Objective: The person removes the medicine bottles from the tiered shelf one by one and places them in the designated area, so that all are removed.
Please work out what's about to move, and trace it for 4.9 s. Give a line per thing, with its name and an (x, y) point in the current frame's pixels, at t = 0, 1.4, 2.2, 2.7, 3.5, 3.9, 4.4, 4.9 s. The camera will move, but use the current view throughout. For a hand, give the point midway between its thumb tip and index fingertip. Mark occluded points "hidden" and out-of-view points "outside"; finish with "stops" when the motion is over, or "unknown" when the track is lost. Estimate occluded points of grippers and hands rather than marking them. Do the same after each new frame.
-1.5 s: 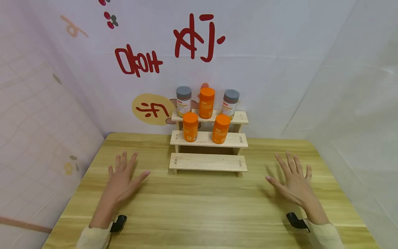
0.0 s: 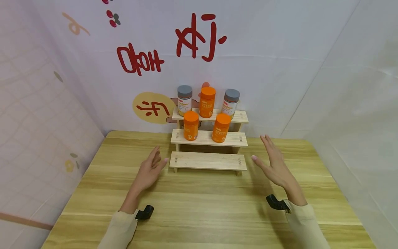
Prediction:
grey-capped white medicine bottle: (230, 104) (230, 104) (230, 104) (230, 103) (236, 107) (246, 109) (261, 114) (268, 125)
left hand: (161, 152) (173, 157) stops
right hand: (259, 147) (247, 118) (239, 104) (231, 101) (235, 104) (246, 106) (261, 110) (268, 122)

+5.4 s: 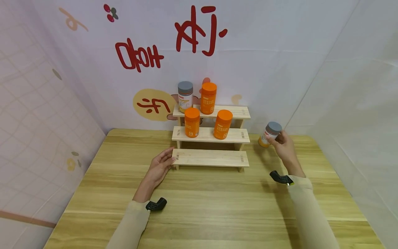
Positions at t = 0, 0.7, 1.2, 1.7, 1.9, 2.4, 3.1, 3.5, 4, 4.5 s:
right hand: (271, 131) (267, 141) (272, 135) (276, 128) (276, 124) (271, 117) (254, 108) (244, 103) (230, 100) (215, 96)

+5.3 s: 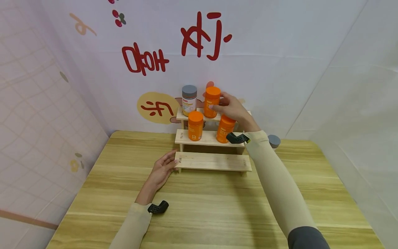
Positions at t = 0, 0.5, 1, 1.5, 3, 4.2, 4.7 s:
orange medicine bottle: (211, 102) (215, 101) (230, 98) (245, 101) (285, 123) (297, 142) (293, 147)
right hand: (211, 100) (216, 99) (229, 96) (244, 98) (286, 121) (299, 141) (295, 146)

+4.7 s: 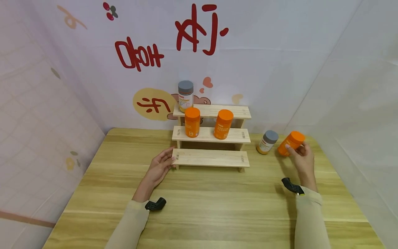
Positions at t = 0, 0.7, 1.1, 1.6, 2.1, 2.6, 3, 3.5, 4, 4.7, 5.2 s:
right hand: (293, 142) (288, 143) (292, 141) (298, 135) (292, 130) (275, 126) (257, 121) (237, 112) (225, 98) (203, 89) (190, 91)

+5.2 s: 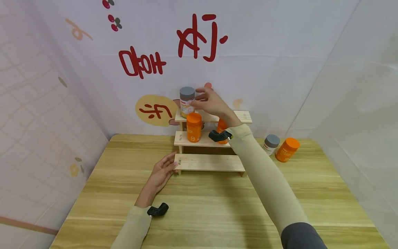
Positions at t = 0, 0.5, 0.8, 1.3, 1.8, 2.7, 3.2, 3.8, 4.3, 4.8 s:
grey-capped white medicine bottle: (187, 102) (187, 102) (187, 102) (191, 98) (201, 95) (226, 99) (243, 109) (262, 124) (270, 136) (272, 145)
right hand: (192, 96) (185, 100) (185, 100) (188, 96) (197, 92) (223, 98) (240, 107) (261, 121) (269, 133) (271, 144)

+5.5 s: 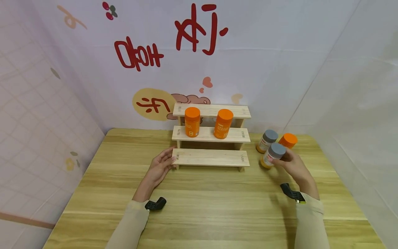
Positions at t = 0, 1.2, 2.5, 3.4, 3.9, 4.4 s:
right hand: (273, 155) (277, 150) (254, 135) (230, 126) (222, 121) (221, 123)

